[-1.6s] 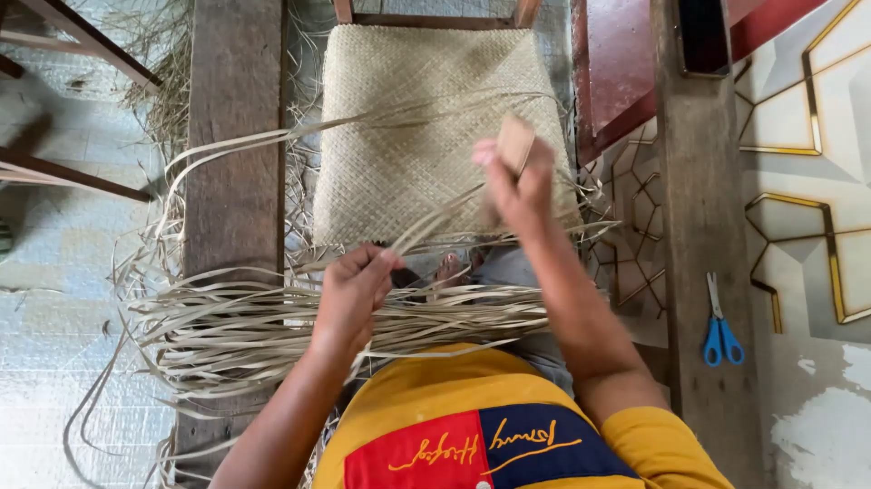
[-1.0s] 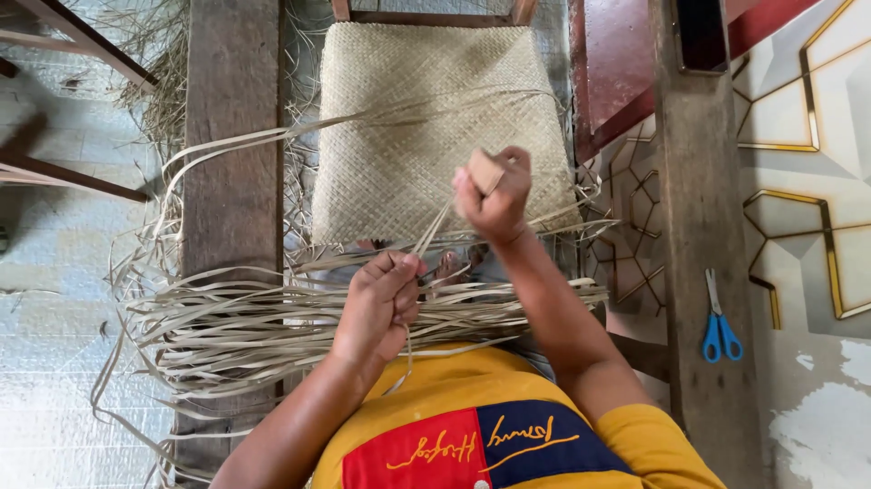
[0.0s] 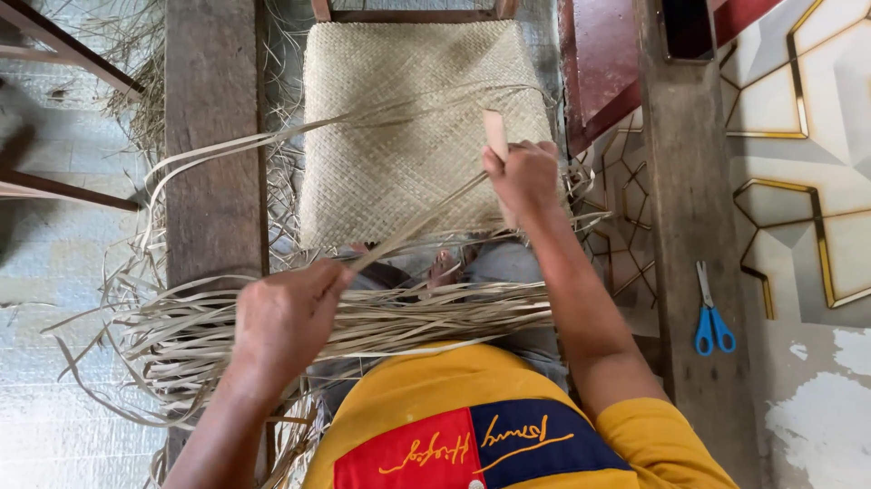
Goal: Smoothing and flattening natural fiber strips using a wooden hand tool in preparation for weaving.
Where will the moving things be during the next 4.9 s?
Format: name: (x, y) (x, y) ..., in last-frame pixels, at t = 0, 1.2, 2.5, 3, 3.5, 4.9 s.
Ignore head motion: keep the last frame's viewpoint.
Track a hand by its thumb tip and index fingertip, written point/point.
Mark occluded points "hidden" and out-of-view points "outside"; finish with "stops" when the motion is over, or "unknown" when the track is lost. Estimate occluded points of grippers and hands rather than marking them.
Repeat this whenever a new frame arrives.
flat wooden smoothing tool: (502, 167) (554, 109) (425, 232) (490, 171) (455, 221) (464, 201)
long pale fiber strip: (419, 221) (440, 197) (408, 265) (434, 236) (431, 241) (423, 253)
left hand: (346, 289)/(345, 281) (366, 272)/(375, 287) (404, 268)/(396, 281) (379, 309)/(385, 313) (421, 249)/(429, 240) (396, 300)/(399, 302)
right hand: (478, 158)/(498, 170) (536, 87)/(550, 87) (401, 241)/(416, 242) (467, 160)/(490, 175) (425, 217)/(450, 230) (436, 200)/(459, 207)

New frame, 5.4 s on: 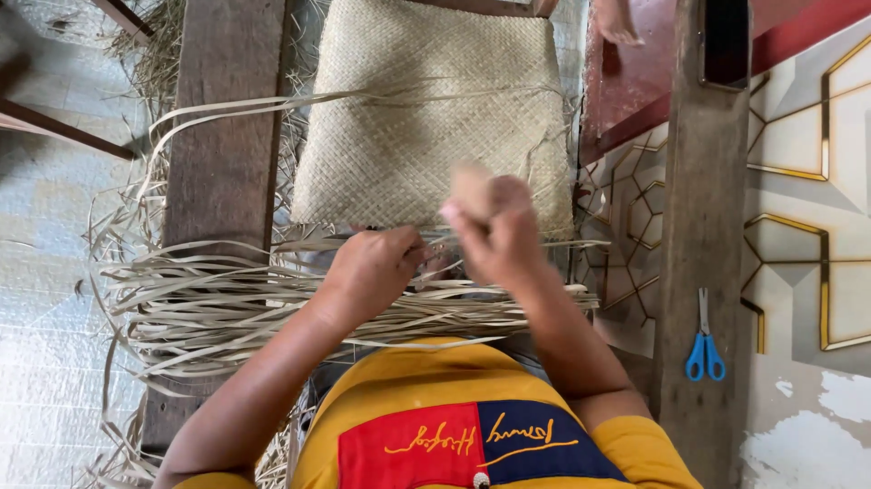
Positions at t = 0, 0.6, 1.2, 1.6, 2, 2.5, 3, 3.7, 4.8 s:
flat wooden smoothing tool: (475, 215) (569, 159) (446, 258) (480, 191) (556, 159) (463, 227) (495, 164) (520, 138) (461, 181)
long pale fiber strip: (435, 246) (448, 221) (423, 255) (428, 241) (414, 245) (415, 242) (438, 240) (414, 134) (445, 153)
left hand: (419, 251)/(415, 251) (353, 294)/(348, 301) (421, 269)/(424, 266) (372, 295)/(379, 291) (312, 339)/(299, 356) (398, 259)/(380, 281) (396, 293)/(388, 315) (320, 192)/(315, 131) (299, 197)/(310, 205)
right hand: (442, 209)/(459, 203) (561, 136)/(568, 160) (419, 239)/(432, 264) (450, 183)/(473, 199) (545, 141)/(555, 164) (435, 228)/(423, 225) (478, 147)/(491, 165) (507, 127)/(520, 134) (619, 109)/(609, 111)

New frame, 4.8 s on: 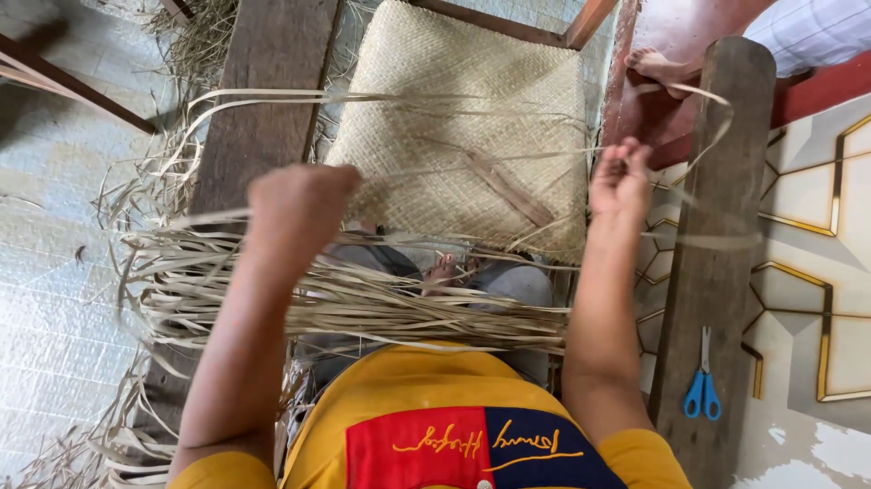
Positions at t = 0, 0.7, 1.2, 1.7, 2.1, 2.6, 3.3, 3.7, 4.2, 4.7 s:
long pale fiber strip: (476, 163) (489, 177) (495, 203) (484, 204) (482, 258) (488, 259) (467, 226) (459, 264) (473, 246) (463, 264)
left hand: (332, 187)/(342, 197) (394, 197)/(395, 200) (449, 215)/(453, 219) (421, 219)/(437, 219) (438, 235)/(446, 230) (445, 272)/(469, 248) (465, 236)/(473, 218) (471, 261)/(475, 271) (473, 247)/(472, 241) (463, 263)/(459, 248)
right hand: (646, 143)/(636, 143) (635, 166)/(622, 163) (493, 214)/(495, 187) (529, 194)/(506, 179) (482, 271)/(485, 285) (512, 248)/(490, 251) (460, 231)/(466, 215) (474, 257)/(463, 257) (473, 243)/(479, 234) (469, 274)/(465, 267)

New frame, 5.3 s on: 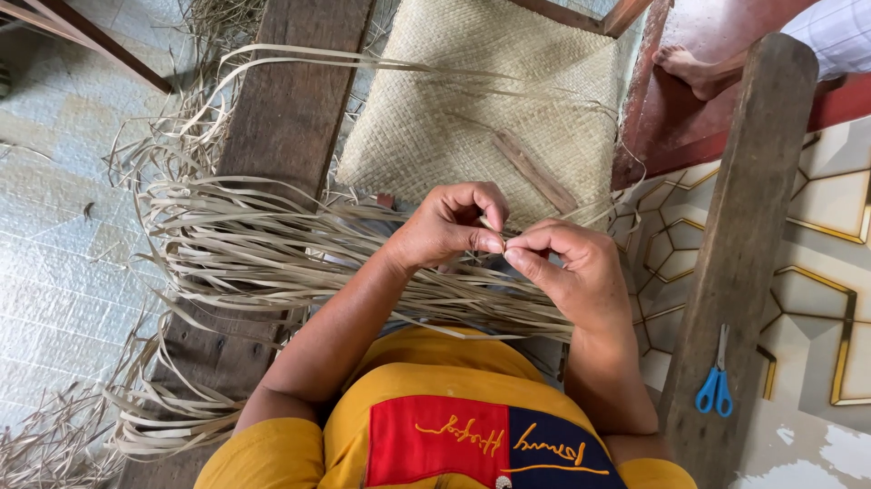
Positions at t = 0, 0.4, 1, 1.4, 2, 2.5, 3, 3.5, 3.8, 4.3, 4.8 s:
long pale fiber strip: (505, 243) (509, 242) (513, 239) (516, 238) (513, 246) (512, 245) (515, 244) (521, 237) (528, 212) (528, 222) (532, 223)
left hand: (502, 247)/(499, 223) (505, 245)/(500, 224) (511, 242)/(501, 223) (511, 242)/(501, 225) (513, 254)/(506, 236) (509, 254)/(504, 239) (512, 258)/(507, 240) (524, 256)/(517, 241) (532, 221)/(520, 214) (521, 221)/(523, 231) (523, 233)/(521, 228)
right hand: (507, 253)/(510, 246) (510, 250)/(515, 248) (515, 245)/(518, 243) (518, 245)/(520, 245) (521, 241)/(518, 239) (516, 253)/(516, 251) (516, 252)/(514, 253) (524, 248)/(524, 253) (537, 209)/(532, 214) (534, 223)/(532, 225) (549, 215)/(545, 217)

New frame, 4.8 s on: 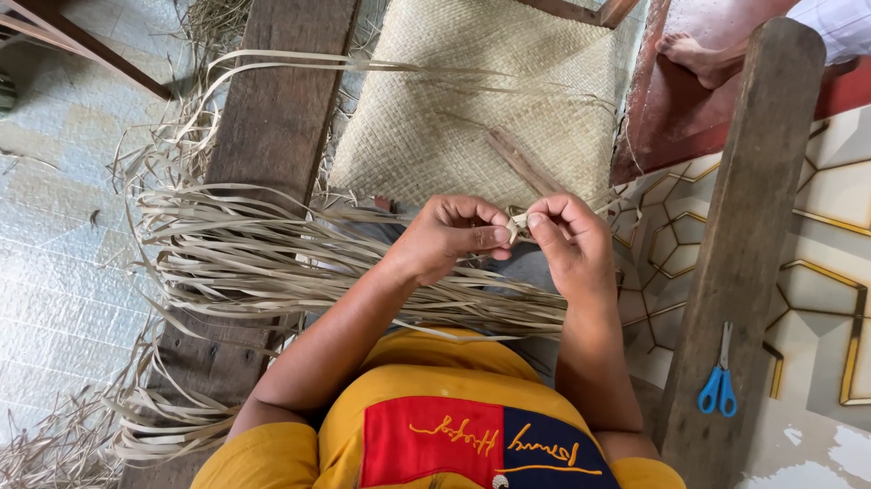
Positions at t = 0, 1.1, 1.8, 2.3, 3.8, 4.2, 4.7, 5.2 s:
long pale fiber strip: (517, 225) (516, 222) (516, 222) (519, 219) (522, 204) (498, 196) (483, 182) (448, 163)
left hand: (507, 236)/(507, 230) (510, 224)/(505, 227) (511, 226)/(506, 229) (509, 227)/(507, 228) (531, 241)/(513, 180) (446, 155)/(483, 144) (389, 128)/(417, 127) (306, 109)/(339, 105)
right hand: (535, 217)/(532, 218) (517, 232)/(519, 225) (517, 230)/(516, 226) (525, 230)/(524, 235) (532, 198)/(527, 209) (525, 198)/(516, 205) (545, 203)/(539, 211) (547, 193)/(546, 200)

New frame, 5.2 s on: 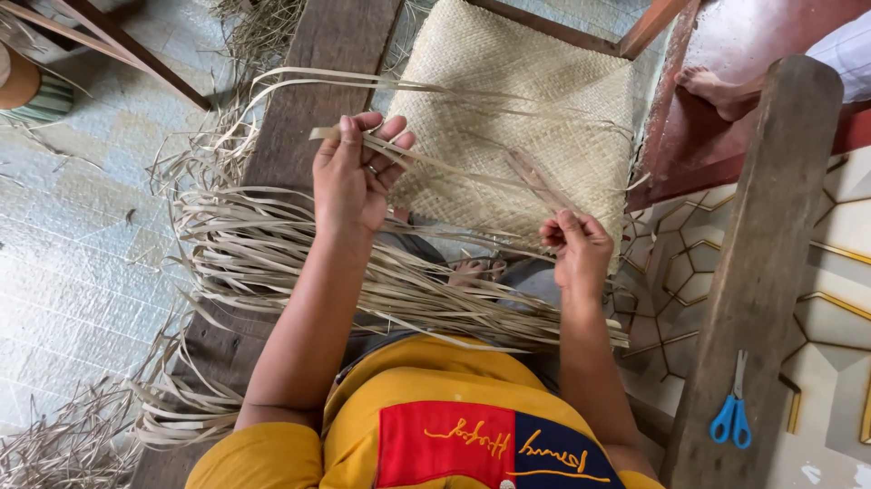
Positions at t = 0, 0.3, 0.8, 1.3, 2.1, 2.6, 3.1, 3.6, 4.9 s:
long pale fiber strip: (470, 178) (462, 173) (471, 165) (494, 213) (527, 182) (409, 108) (391, 88) (429, 116) (429, 116)
left hand: (345, 121)/(374, 119) (330, 115)/(360, 113) (254, 125)/(294, 116) (430, 129)/(457, 129) (283, 84)/(298, 58) (219, 48)/(243, 56) (40, 85)/(70, 76) (358, 145)/(359, 103) (346, 335)/(364, 323)
right hand: (564, 211)/(563, 218) (568, 206)/(570, 215) (622, 188)/(627, 191) (596, 185)/(602, 173) (525, 192)/(515, 203) (557, 156)/(549, 147) (688, 83)/(693, 76) (587, 129)/(599, 83) (444, 281)/(434, 272)

